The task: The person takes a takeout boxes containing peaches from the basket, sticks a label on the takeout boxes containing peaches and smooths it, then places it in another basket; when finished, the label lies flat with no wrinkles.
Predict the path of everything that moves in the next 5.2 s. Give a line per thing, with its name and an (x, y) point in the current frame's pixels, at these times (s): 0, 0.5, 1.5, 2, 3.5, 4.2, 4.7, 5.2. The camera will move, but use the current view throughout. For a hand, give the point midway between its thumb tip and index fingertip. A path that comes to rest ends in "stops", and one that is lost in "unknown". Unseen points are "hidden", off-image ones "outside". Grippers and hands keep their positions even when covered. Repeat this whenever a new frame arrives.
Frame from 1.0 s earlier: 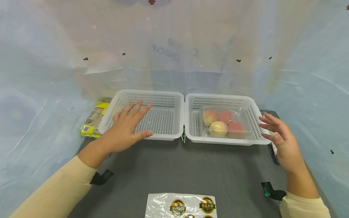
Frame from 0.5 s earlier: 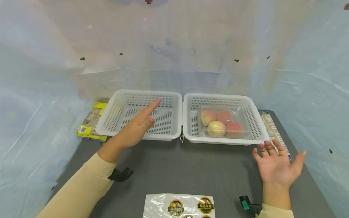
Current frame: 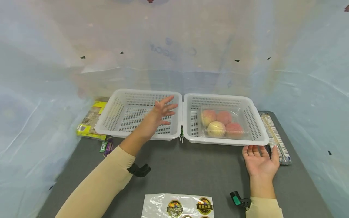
clear plastic box of peaches: (222, 122) (222, 122) (222, 122) (222, 122) (227, 122) (226, 121) (227, 112) (217, 107)
left hand: (165, 99) (178, 101) (191, 101) (192, 106) (210, 116) (206, 116) (205, 108) (192, 102)
right hand: (268, 144) (258, 140) stops

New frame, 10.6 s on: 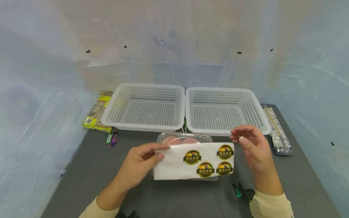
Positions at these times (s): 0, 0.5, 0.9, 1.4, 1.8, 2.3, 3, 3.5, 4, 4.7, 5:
white sticker backing sheet: (194, 161) (191, 122) (193, 118) (193, 121) (193, 124) (194, 125) (195, 125) (191, 120) (189, 151) (194, 201) (193, 206)
round black and gold fruit label: (192, 157) (190, 121) (193, 116) (193, 119) (193, 122) (194, 123) (195, 125) (200, 124) (215, 122) (214, 127) (210, 130)
left hand: (163, 153) (163, 122) (166, 118) (168, 121) (169, 122) (171, 124) (170, 121) (164, 118) (159, 141) (170, 192) (169, 202)
right hand: (237, 135) (235, 123) (210, 117) (204, 120) (200, 122) (198, 125) (200, 125) (205, 123) (221, 122) (219, 127) (215, 129)

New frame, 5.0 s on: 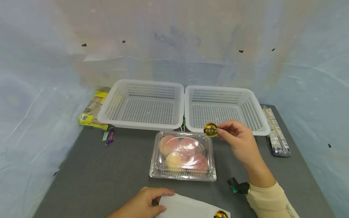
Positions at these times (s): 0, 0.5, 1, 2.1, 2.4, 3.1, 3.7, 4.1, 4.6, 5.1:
round black and gold fruit label: (211, 130) (205, 133) (193, 139) (186, 151) stops
left hand: (168, 203) (160, 192) (176, 143) (181, 149) (182, 151) (181, 151) (179, 152) (178, 154) (180, 165) (176, 172)
right hand: (217, 129) (210, 133) (198, 139) (187, 149) (186, 151) (186, 152) (186, 152) (187, 156) (189, 160) (189, 169)

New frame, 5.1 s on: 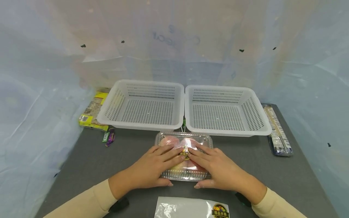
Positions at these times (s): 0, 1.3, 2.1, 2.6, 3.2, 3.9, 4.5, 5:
clear plastic box of peaches: (184, 156) (184, 156) (184, 156) (183, 157) (183, 158) (180, 161) (180, 161) (185, 138)
round black and gold fruit label: (185, 153) (185, 153) (185, 153) (185, 152) (185, 154) (182, 156) (183, 157) (190, 133)
left hand: (176, 172) (170, 171) (112, 129) (97, 126) (93, 123) (104, 120) (107, 121) (107, 121)
right hand: (189, 170) (195, 172) (212, 147) (208, 147) (208, 152) (203, 154) (207, 150) (215, 130)

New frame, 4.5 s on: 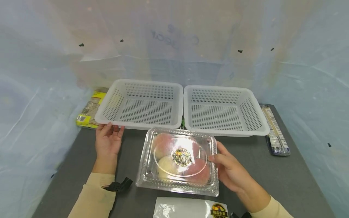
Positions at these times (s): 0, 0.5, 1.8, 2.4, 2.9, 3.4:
clear plastic box of peaches: (179, 161) (184, 138) (163, 106) (148, 104) (144, 106) (143, 107)
round black and gold fruit label: (182, 157) (189, 133) (161, 102) (144, 101) stops
right hand: (205, 150) (213, 130) (183, 101) (167, 95) (162, 95) (162, 94)

